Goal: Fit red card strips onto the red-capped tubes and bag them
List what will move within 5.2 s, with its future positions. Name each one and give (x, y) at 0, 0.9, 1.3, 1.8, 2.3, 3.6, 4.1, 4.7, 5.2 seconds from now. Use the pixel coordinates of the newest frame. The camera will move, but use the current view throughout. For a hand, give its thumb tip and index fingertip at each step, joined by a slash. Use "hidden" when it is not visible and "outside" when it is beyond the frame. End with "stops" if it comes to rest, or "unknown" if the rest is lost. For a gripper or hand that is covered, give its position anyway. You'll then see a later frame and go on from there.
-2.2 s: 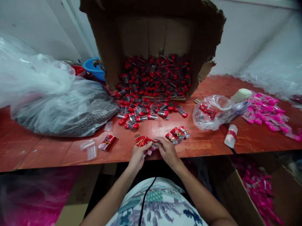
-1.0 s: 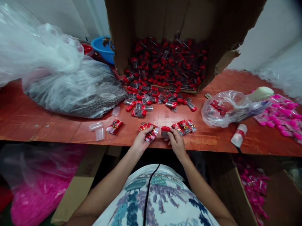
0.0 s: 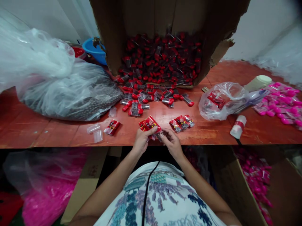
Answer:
stack of red printed card strips: (148, 125) (153, 124) (154, 125) (151, 123) (152, 126) (132, 129) (124, 129) (146, 126) (148, 125)
red-capped clear tube: (163, 133) (166, 133) (166, 134) (164, 132) (164, 131) (172, 126) stops
red-capped clear tube: hidden hidden hidden hidden hidden (134, 109) (144, 115) (166, 131) (164, 134)
left hand: (157, 128)/(155, 127) (162, 132)/(159, 128) (163, 132)/(161, 130) (160, 130)/(158, 127) (161, 132)/(158, 129) (139, 127)/(136, 124) (132, 125)/(130, 125) (154, 124)/(151, 123) (158, 125)/(155, 124)
right hand: (161, 136)/(160, 130) (165, 134)/(164, 129) (166, 134)/(165, 131) (164, 136)/(164, 129) (165, 136)/(167, 127) (146, 123)/(141, 119) (146, 117)/(144, 113) (163, 132)/(163, 124) (163, 134)/(163, 126)

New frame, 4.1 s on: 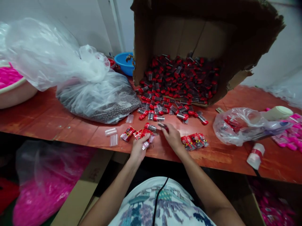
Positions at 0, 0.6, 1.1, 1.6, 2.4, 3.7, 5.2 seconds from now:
stack of red printed card strips: (143, 137) (164, 137) (168, 137) (169, 137) (172, 137) (174, 141) (174, 141)
red-capped clear tube: (163, 126) (186, 146) (182, 148) (182, 149) (185, 150) (187, 150) (182, 148)
left hand: (151, 134)/(149, 134) (172, 137)/(169, 136) (178, 139)/(174, 138) (179, 140)/(175, 139) (183, 144)/(178, 139) (185, 148)/(182, 144) (185, 150)/(181, 143)
right hand: (164, 128)/(162, 124) (182, 147)/(182, 138) (181, 149)/(181, 140) (182, 151)/(182, 144) (188, 151)/(186, 145) (187, 153)/(188, 145) (184, 153)/(185, 143)

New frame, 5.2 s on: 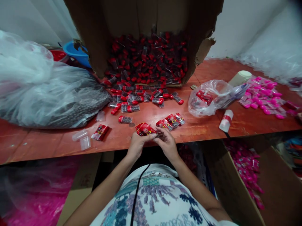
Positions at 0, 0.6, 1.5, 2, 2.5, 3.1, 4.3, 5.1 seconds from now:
stack of red printed card strips: (143, 129) (143, 131) (134, 133) (113, 137) (125, 133) (132, 128) stops
red-capped clear tube: (157, 133) (155, 134) (162, 127) stops
red-capped clear tube: (126, 120) (126, 120) (126, 120) (124, 123) (145, 134) (147, 135) (152, 132) (152, 134)
left hand: (155, 135)/(152, 129) (153, 134)/(153, 131) (140, 131)/(139, 129) (118, 132)/(116, 131) (131, 128)/(129, 127) (142, 129)/(138, 128) stops
right hand: (156, 138)/(157, 128) (156, 137)/(156, 131) (145, 133)/(141, 129) (126, 125)/(123, 120) (147, 136)/(145, 131) (150, 137)/(147, 133) (154, 136)/(153, 130) (154, 138)/(153, 132)

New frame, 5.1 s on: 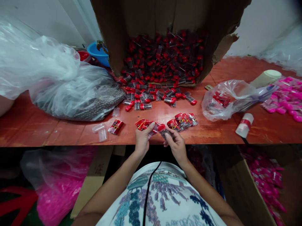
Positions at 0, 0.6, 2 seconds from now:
stack of red printed card strips: (145, 126) (148, 125) (152, 127)
left hand: (154, 124)/(152, 124) (160, 130)/(156, 126) (162, 132)/(160, 129)

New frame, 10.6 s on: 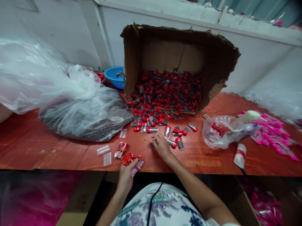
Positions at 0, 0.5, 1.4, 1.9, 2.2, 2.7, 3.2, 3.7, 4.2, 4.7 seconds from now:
stack of red printed card strips: (132, 161) (147, 146) (150, 144) (154, 144) (155, 145) (156, 145) (159, 146) (159, 147) (160, 150) (163, 154)
red-capped clear tube: (171, 143) (166, 147) (166, 150) (169, 152) (169, 153) (169, 152) (169, 150) (170, 154) (170, 154) (173, 159)
left hand: (140, 158)/(137, 156) (154, 144)/(152, 144) (157, 141)/(155, 140) (164, 147)/(160, 144) (165, 150)/(161, 146) (167, 151)/(163, 146) (170, 152)/(165, 144) (169, 152)/(164, 149) (171, 156)/(167, 153) (171, 158)/(169, 156)
right hand: (154, 139)/(151, 137) (164, 156)/(163, 152) (166, 155)/(164, 149) (167, 156)/(164, 149) (167, 156)/(166, 151) (167, 156)/(168, 145) (169, 155)/(169, 146) (168, 160)/(167, 149) (168, 160)/(167, 149) (171, 163)/(170, 157)

